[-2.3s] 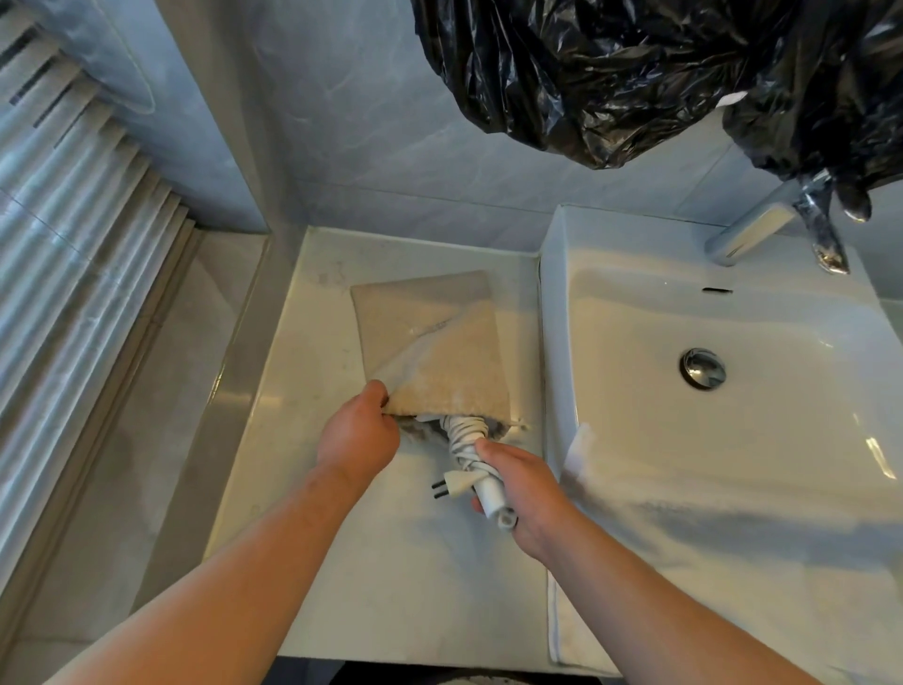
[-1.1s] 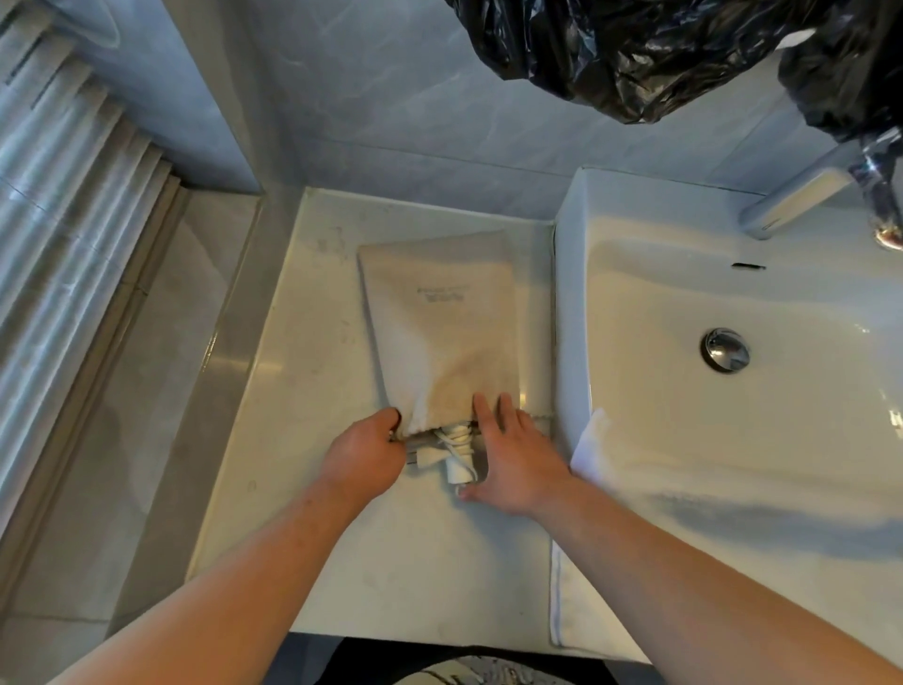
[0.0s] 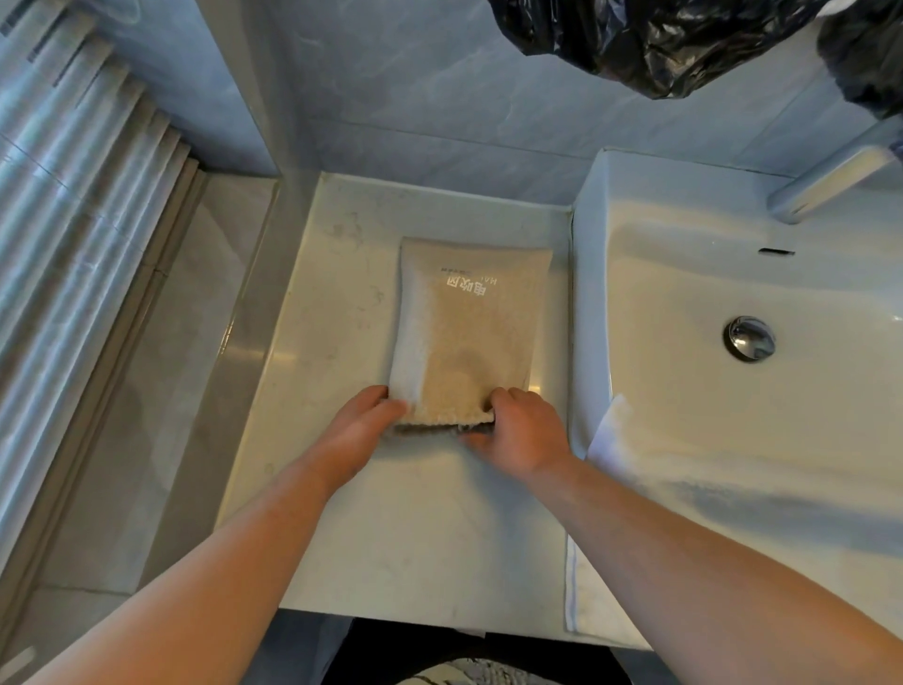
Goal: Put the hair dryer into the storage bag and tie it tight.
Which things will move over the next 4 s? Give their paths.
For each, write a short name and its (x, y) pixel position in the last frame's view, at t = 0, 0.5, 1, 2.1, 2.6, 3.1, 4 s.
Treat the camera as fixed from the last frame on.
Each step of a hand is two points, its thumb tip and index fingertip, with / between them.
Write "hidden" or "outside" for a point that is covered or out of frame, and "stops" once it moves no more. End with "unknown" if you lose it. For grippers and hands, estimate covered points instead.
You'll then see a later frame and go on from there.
beige drawstring storage bag: (466, 335) (463, 330) (453, 326) (439, 352) (438, 354) (442, 355) (447, 351)
left hand: (409, 402)/(410, 402) (400, 406)/(395, 417) (385, 391)/(383, 408) (268, 419)/(278, 435) (371, 441)/(372, 457) (347, 412)/(332, 440) (444, 293)/(443, 261)
right hand: (458, 431)/(490, 415) (477, 408)/(483, 413) (471, 420)/(476, 409) (555, 462)/(538, 467) (473, 463)/(468, 478) (494, 430)/(523, 467) (439, 436)/(433, 454)

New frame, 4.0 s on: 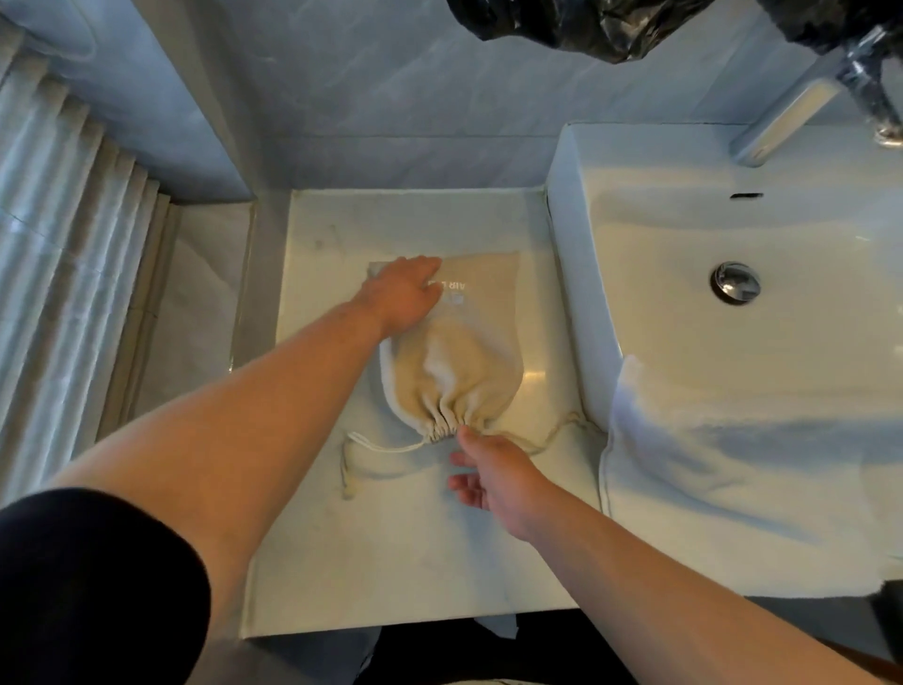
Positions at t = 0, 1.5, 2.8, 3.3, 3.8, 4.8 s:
beige drawstring storage bag: (451, 343) (560, 354) outside outside outside outside
left hand: (438, 287)/(431, 256) (468, 301)/(493, 317) outside outside outside outside
right hand: (460, 428)/(456, 447) (662, 387)/(657, 378) outside outside outside outside

